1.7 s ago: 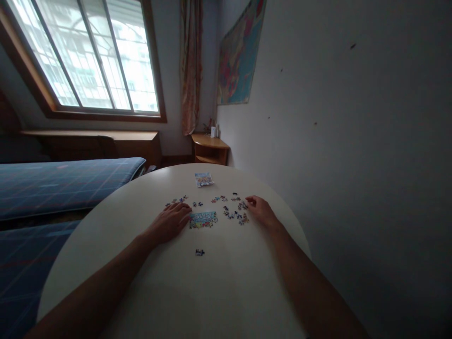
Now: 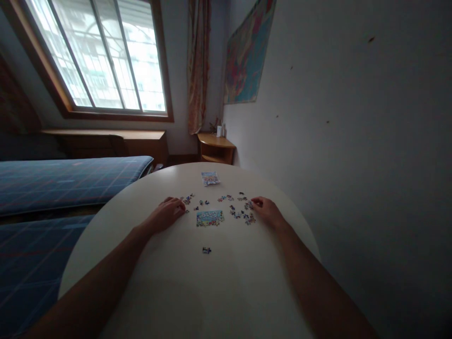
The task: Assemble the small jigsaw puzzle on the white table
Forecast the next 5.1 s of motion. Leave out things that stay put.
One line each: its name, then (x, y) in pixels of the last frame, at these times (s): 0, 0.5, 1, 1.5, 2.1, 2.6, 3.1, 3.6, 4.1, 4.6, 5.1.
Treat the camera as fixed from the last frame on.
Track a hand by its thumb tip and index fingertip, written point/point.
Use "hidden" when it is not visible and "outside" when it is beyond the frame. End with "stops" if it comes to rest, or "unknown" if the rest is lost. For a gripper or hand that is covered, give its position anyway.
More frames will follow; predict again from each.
dark blue jigsaw piece: (175, 203) (175, 203) (171, 204) (171, 205) (204, 206) (213, 209) (213, 210) (213, 210) (213, 212) (220, 213) (228, 214)
left hand: (184, 210)/(184, 212) (172, 204)/(173, 204) (171, 204)/(172, 205) (170, 205)/(171, 205) (205, 204)/(200, 207) (213, 211)/(210, 214) (214, 214)/(210, 215) (212, 210)/(212, 210) (212, 211)/(211, 212) (214, 218)/(214, 215) (213, 228)/(218, 224)
right hand: (252, 204)/(250, 202) (252, 204)/(250, 202) (252, 204)/(250, 202) (252, 204)/(250, 202) (219, 209)/(216, 206) (216, 210)/(213, 209) (216, 210)/(212, 208) (216, 214)/(212, 208) (216, 218)/(214, 211) (225, 217)/(221, 213) (232, 217)/(227, 213)

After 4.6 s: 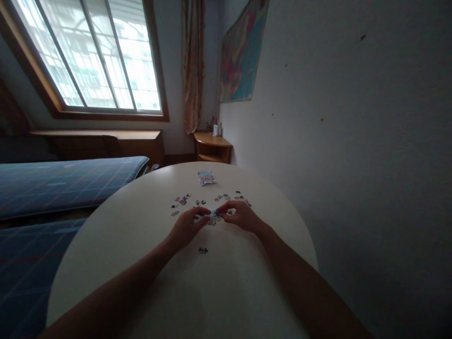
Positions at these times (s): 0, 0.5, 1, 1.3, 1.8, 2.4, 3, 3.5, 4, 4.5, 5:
dark blue jigsaw piece: (216, 213) (224, 214) (236, 201) (225, 219) (222, 230) stops
small multicolored jigsaw piece: hidden hidden hidden hidden (245, 206) (245, 206) (243, 206) (221, 214) (218, 219) stops
left hand: (211, 218)/(211, 214) (209, 227)/(215, 224) (209, 229)/(216, 224) (208, 229)/(215, 224) (209, 228)/(215, 223) (208, 229)/(214, 224) (208, 229)/(215, 224) (208, 230)/(215, 224) (209, 230)/(215, 224) (212, 231)/(218, 222) (215, 235)/(219, 222)
right hand: (221, 217)/(217, 212) (228, 216)/(224, 212) (239, 205)/(236, 201) (230, 221)/(226, 217) (251, 201)/(249, 199) (250, 204)/(248, 202) (242, 210)/(241, 207) (223, 214)/(220, 212) (220, 219)/(218, 219) stops

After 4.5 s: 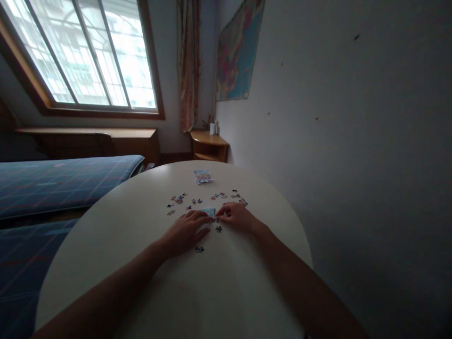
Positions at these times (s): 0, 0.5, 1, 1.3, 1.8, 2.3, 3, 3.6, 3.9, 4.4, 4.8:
pale patterned jigsaw piece: (171, 212) (171, 212) (171, 212) (171, 212) (171, 212) (171, 212) (171, 212) (179, 215) (210, 221) stops
left hand: (209, 230)/(215, 220) (212, 233)/(216, 221) (208, 231)/(216, 220) (207, 231)/(216, 221) (205, 231)/(217, 221) (204, 229)/(213, 220) (163, 207)/(164, 208) (179, 215)/(178, 216) (205, 222)/(206, 223) (209, 222)/(211, 223) (209, 223)/(210, 225)
right hand: (219, 217)/(216, 217) (219, 218)/(216, 218) (220, 226)/(219, 223) (221, 232)/(218, 228) (219, 225)/(217, 222) (219, 225)/(219, 224) (229, 216)/(224, 215) (228, 215)/(223, 215) (219, 223)/(214, 221) stops

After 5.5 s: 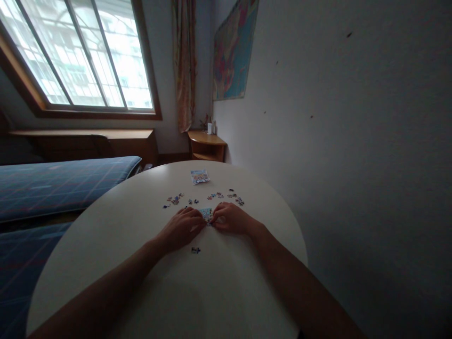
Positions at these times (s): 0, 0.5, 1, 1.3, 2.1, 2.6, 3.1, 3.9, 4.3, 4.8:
left hand: (203, 224)/(205, 225) (176, 213)/(178, 207) (176, 211)/(179, 208) (180, 210)/(184, 207) (169, 206)/(163, 203) (166, 206)/(159, 204) stops
right hand: (214, 225)/(211, 224) (230, 207)/(226, 199) (234, 206)/(234, 198) (234, 206)/(234, 198) (256, 201)/(253, 199) (257, 200)/(256, 199) (255, 200)/(255, 200) (248, 200)/(247, 201) (242, 203)/(243, 203) (243, 203)/(244, 203)

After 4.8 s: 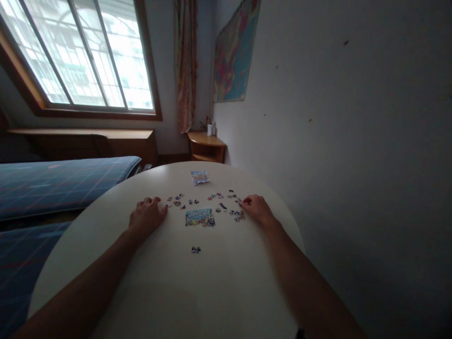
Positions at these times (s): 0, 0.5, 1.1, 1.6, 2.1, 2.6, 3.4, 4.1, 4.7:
mottled jigsaw piece: (177, 203) (177, 203) (177, 203) (177, 203) (177, 203) (177, 203) (175, 206) (174, 208) (177, 213)
left hand: (166, 206)/(160, 202) (166, 206)/(160, 204) (166, 206)/(160, 204) (166, 206)/(160, 205) (166, 206)/(160, 204) (164, 206)/(160, 205) (172, 209)/(179, 203) (176, 205)/(176, 206) (169, 203)/(172, 203)
right hand: (242, 203)/(243, 204) (238, 204)/(238, 203) (237, 204)/(237, 203) (243, 201)/(240, 201) (227, 202)/(226, 202) (224, 194)/(224, 194) (240, 199)/(239, 198) stops

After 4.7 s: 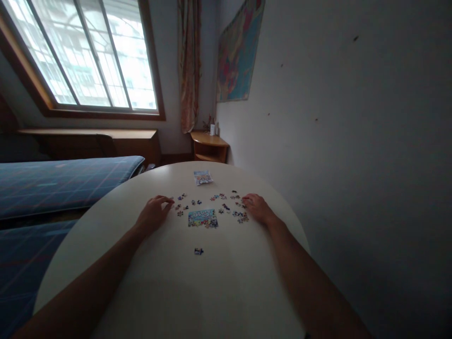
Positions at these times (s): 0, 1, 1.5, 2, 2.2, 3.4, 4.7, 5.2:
pinkish jigsaw piece: (246, 218) (246, 218) (246, 218) (245, 217) (245, 216) (242, 214) (204, 224) (203, 225)
left hand: (172, 204)/(175, 203) (174, 208)/(178, 204) (174, 208)/(178, 204) (175, 208)/(178, 204) (174, 208)/(178, 204) (175, 208)/(178, 205) (200, 223)/(202, 224) (200, 227)/(201, 226)
right hand: (244, 200)/(242, 200) (250, 200)/(248, 199) (248, 204)/(248, 204) (246, 221)/(245, 217) (246, 222)/(246, 217) (242, 215)/(241, 215) (208, 227)/(206, 223) (206, 228)/(204, 225)

